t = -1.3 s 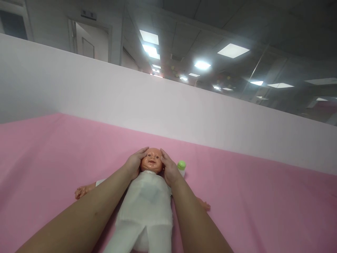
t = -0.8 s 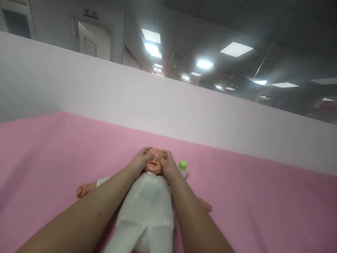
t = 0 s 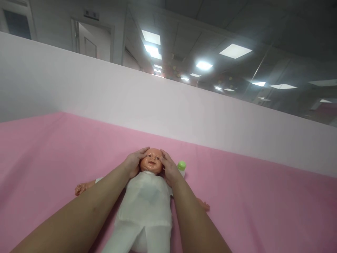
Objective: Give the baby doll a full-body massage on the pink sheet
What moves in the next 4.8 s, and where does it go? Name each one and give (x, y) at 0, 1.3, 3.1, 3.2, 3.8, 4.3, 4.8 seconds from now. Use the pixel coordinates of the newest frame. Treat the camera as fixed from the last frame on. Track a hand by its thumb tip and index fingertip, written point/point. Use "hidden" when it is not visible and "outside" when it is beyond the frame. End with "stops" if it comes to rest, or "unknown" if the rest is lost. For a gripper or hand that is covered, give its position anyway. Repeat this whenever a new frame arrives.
left hand: (149, 154)/(150, 148) (149, 154)/(150, 148) (146, 154)/(148, 151) (146, 155)/(149, 153) (154, 165)/(152, 158) (151, 162)/(150, 157) (150, 159)/(150, 159)

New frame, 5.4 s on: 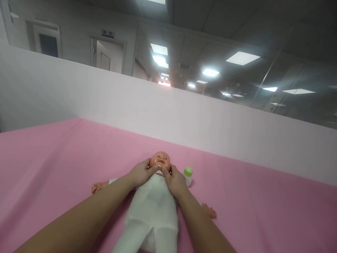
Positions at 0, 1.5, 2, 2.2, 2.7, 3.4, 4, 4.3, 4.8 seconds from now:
left hand: (159, 166)/(158, 163) (155, 159)/(159, 163) (161, 169)/(157, 162) (160, 168)/(157, 161) (155, 160)/(158, 162) (160, 167)/(157, 160) (154, 159)/(157, 161) (159, 167)/(157, 162) (158, 163)/(157, 161)
right hand: (164, 168)/(166, 167) (170, 165)/(164, 171) (160, 170)/(166, 173) (161, 170)/(166, 173) (169, 165)/(165, 172) (161, 170)/(166, 173) (170, 165)/(166, 173) (162, 168)/(166, 172) (165, 167)/(166, 173)

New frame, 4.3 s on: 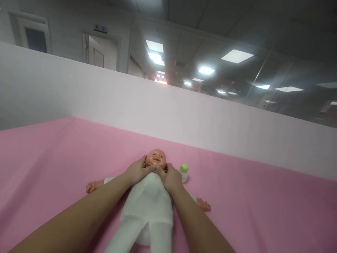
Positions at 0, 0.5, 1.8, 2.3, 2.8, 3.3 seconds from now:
left hand: (155, 164)/(153, 160) (154, 161)/(153, 158) (149, 158)/(151, 161) (165, 155)/(165, 159) (182, 159)/(182, 167) (166, 158)/(171, 163)
right hand: (158, 165)/(162, 169) (161, 165)/(162, 170) (165, 165)/(162, 168) (183, 176)/(184, 162) (182, 177)/(181, 162) (182, 173)/(181, 162)

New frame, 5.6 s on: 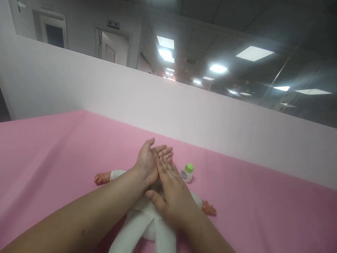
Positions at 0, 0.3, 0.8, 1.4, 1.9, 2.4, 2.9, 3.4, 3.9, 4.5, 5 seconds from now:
baby doll in white suit: (147, 202) (147, 202) (147, 202) (147, 202) (152, 202) (154, 197) (155, 198) (154, 199) (153, 204) (153, 201) (156, 203)
right hand: (146, 194)/(158, 160) (137, 209)/(154, 163) (143, 191)/(158, 160) (143, 200)/(156, 160) (155, 228)/(153, 196) outside/(123, 220) (168, 190)/(167, 175) (175, 192)/(167, 184) (173, 200)/(168, 187) outside/(133, 209) (169, 193)/(168, 177)

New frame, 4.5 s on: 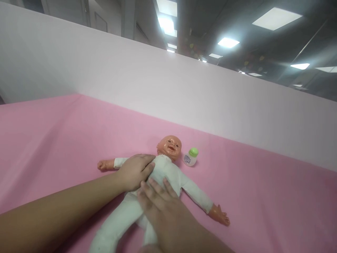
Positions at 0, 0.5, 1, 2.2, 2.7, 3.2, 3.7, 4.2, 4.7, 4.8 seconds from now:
right hand: (139, 240)/(136, 194) (173, 177)/(172, 162) (177, 173)/(171, 161) (135, 246)/(125, 216) (166, 188)/(167, 165) (181, 172)/(177, 164) (180, 175)/(173, 166) (173, 190)/(164, 176) (148, 228)/(143, 190) (155, 211)/(152, 179)

